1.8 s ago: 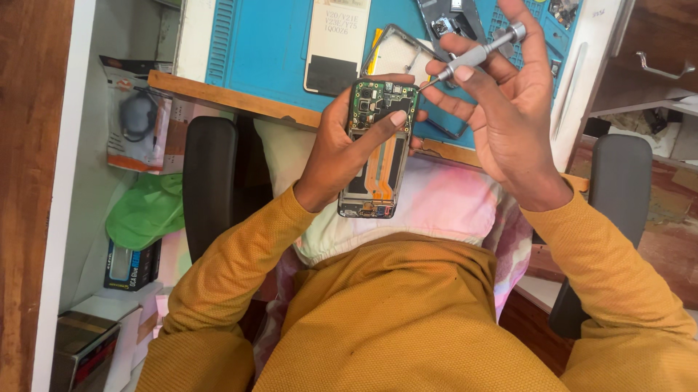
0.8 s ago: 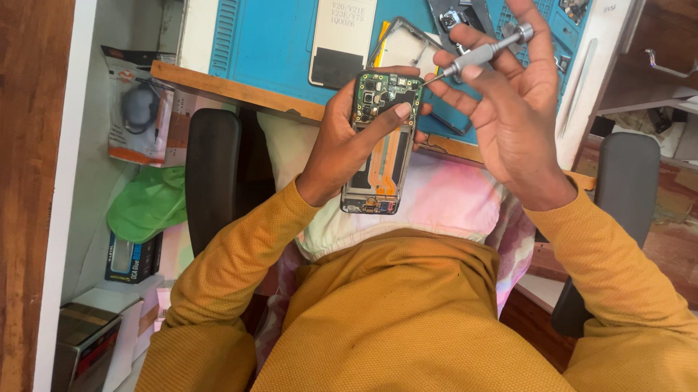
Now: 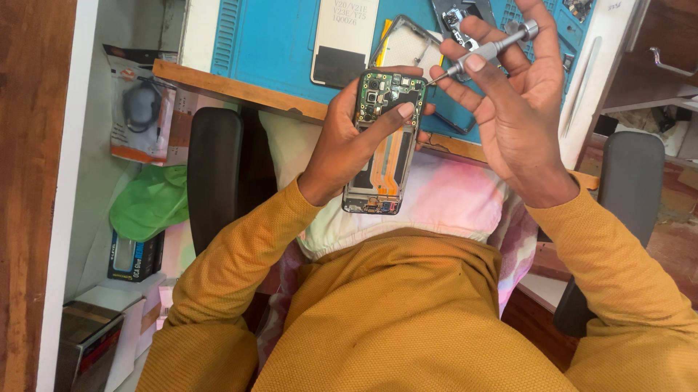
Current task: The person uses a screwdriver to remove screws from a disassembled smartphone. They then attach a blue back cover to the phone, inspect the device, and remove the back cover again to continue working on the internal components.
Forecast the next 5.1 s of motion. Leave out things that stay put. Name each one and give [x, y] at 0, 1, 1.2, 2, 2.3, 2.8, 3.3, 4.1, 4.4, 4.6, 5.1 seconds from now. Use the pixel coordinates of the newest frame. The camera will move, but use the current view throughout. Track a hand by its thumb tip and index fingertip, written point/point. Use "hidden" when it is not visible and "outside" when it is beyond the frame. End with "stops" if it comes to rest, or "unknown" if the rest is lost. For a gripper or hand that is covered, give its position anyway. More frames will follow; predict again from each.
gray precision screwdriver: [483, 53] [464, 86] [459, 89] [458, 79] [461, 74] [452, 86] [456, 83] [451, 82] [448, 81] [459, 77] [458, 72]
left hand: [410, 108]/[415, 75] [408, 104]/[414, 75] [408, 106]/[411, 78] [408, 108]/[413, 78] [407, 110]/[412, 80] [408, 110]/[409, 92] [406, 114]/[410, 89] [401, 105]/[404, 78] [399, 105]/[402, 79] [406, 108]/[408, 87] [403, 108]/[404, 91]
right hand: [474, 64]/outside [447, 94]/[468, 53] [456, 86]/[467, 63] [449, 85]/[467, 43] [452, 85]/[468, 42] [446, 82]/[448, 48] [442, 88]/[456, 46] [457, 81]/[448, 54] [450, 80]/[446, 52] [447, 84]/[451, 45] [447, 76]/[461, 34]

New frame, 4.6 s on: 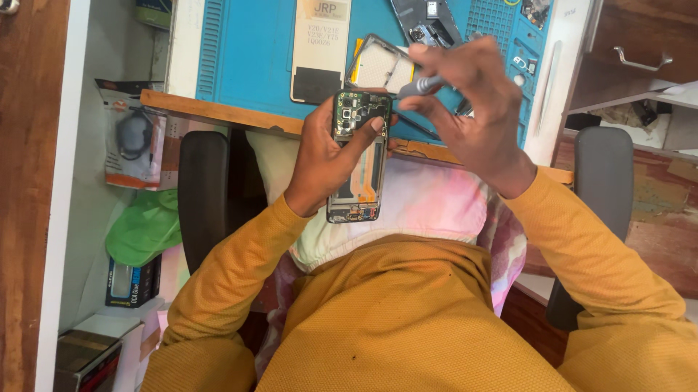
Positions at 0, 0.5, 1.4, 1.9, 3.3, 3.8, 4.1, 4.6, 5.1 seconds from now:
disassembled smartphone chassis: [359, 157] [359, 157] [360, 156] [360, 156] [357, 170] [325, 154] [330, 152] [308, 146] [304, 139]
gray precision screwdriver: [428, 85] [424, 81] [417, 83] [416, 88] [592, 39] [587, 35] [575, 33] [572, 45] [572, 45]
left hand: [382, 118]/[383, 98] [380, 118]/[380, 102] [380, 117]/[379, 102] [379, 117]/[378, 101] [386, 138]/[374, 89] [289, 131]/[308, 106] [293, 133]/[300, 106] [277, 95]/[297, 47] [254, 82]/[287, 46]
right hand: [419, 93]/[415, 57] [417, 85]/[424, 46] [397, 103]/[420, 39] [412, 93]/[417, 52] [581, 39]/[615, 0] [567, 42]/[588, 14] [559, 43]/[577, 19] [563, 41]/[587, 20] [490, 120]/[501, 89]

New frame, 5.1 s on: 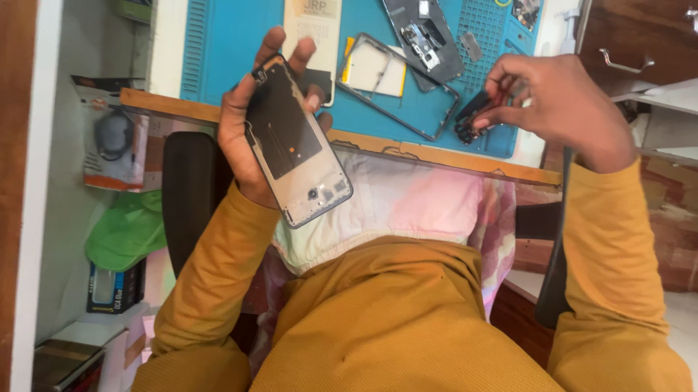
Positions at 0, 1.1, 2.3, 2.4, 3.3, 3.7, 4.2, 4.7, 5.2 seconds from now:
disassembled smartphone chassis: [294, 142] [387, 148] [389, 154] [388, 155] [386, 158] stops
black and silver motherboard cover plate: [476, 119] [434, 82] stops
left hand: [242, 82]/[276, 46] [399, 205]/[374, 62] [404, 191]/[382, 99] [400, 191]/[381, 90] [398, 180]/[368, 135] [398, 190]/[365, 135] stops
right hand: [481, 122]/[493, 91] [474, 56]/[484, 40] [364, 148]/[366, 131] [362, 149]/[363, 130] [353, 160]/[359, 140] [362, 159]/[361, 144] [360, 154]/[359, 134] stops

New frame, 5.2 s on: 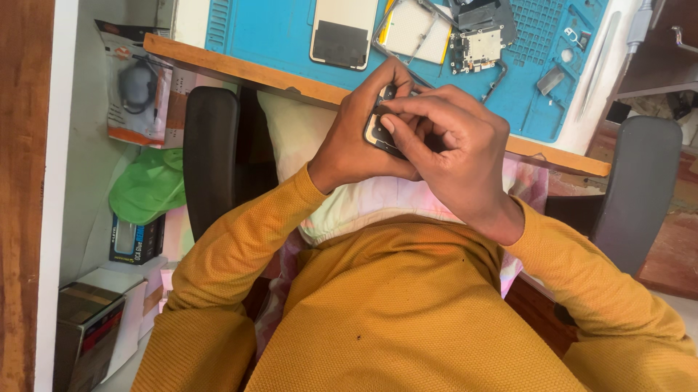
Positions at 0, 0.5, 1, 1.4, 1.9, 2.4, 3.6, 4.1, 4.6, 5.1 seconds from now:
left hand: [424, 167]/[395, 103] [422, 173]/[389, 112] [422, 174]/[392, 108] [426, 171]/[391, 108] [423, 175]/[393, 110] [425, 169]/[402, 104] [423, 176]/[396, 105] [425, 173]/[398, 108] [423, 175]/[392, 107] [427, 179]/[411, 88]
right hand: [387, 121]/[390, 98] [382, 136]/[384, 115] [388, 130]/[390, 109] [382, 140]/[382, 121] [386, 131]/[389, 112] [379, 156]/[377, 137] [388, 135]/[387, 117] [386, 153]/[380, 137] [383, 141]/[383, 123] [501, 61]/[485, 55]

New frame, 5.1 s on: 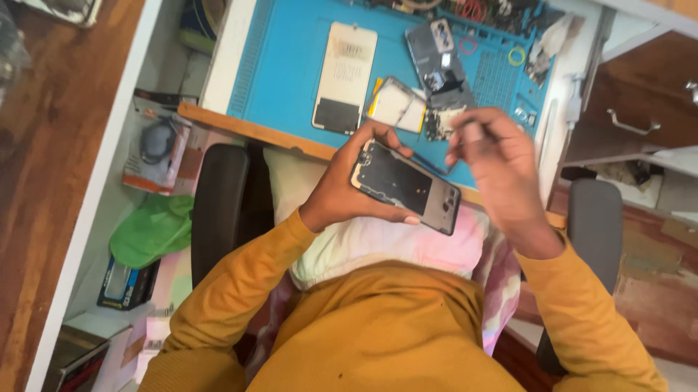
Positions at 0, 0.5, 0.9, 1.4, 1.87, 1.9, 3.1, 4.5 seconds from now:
disassembled smartphone chassis: [406, 187] [432, 176] [423, 178] [425, 182] [425, 182] [425, 182] [421, 172] [417, 168]
left hand: [410, 222]/[395, 147] [428, 212]/[448, 125] [416, 216]/[432, 128] [422, 221]/[437, 129] [422, 221]/[440, 131] [422, 220]/[439, 131] [423, 207]/[435, 131] [423, 195]/[405, 143]
right hand: [467, 129]/[454, 123] [491, 127]/[486, 139] [571, 103]/[551, 99] [550, 107]/[531, 97] [520, 112]/[504, 119] [517, 112]/[503, 119] [403, 166]/[403, 148] [390, 177]/[392, 159]

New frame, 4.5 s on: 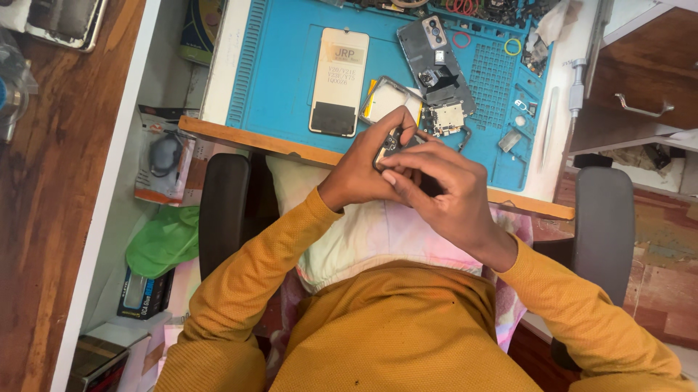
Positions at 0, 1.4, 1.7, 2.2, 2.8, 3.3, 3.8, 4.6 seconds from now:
disassembled smartphone chassis: [416, 167] [439, 182] stops
blue smartphone with black screen: hidden hidden hidden hidden outside [531, 82] [484, 95] [489, 102]
left hand: [423, 193]/[402, 142] [422, 139]/[432, 156] [426, 143]/[429, 160] [425, 142]/[423, 161] stops

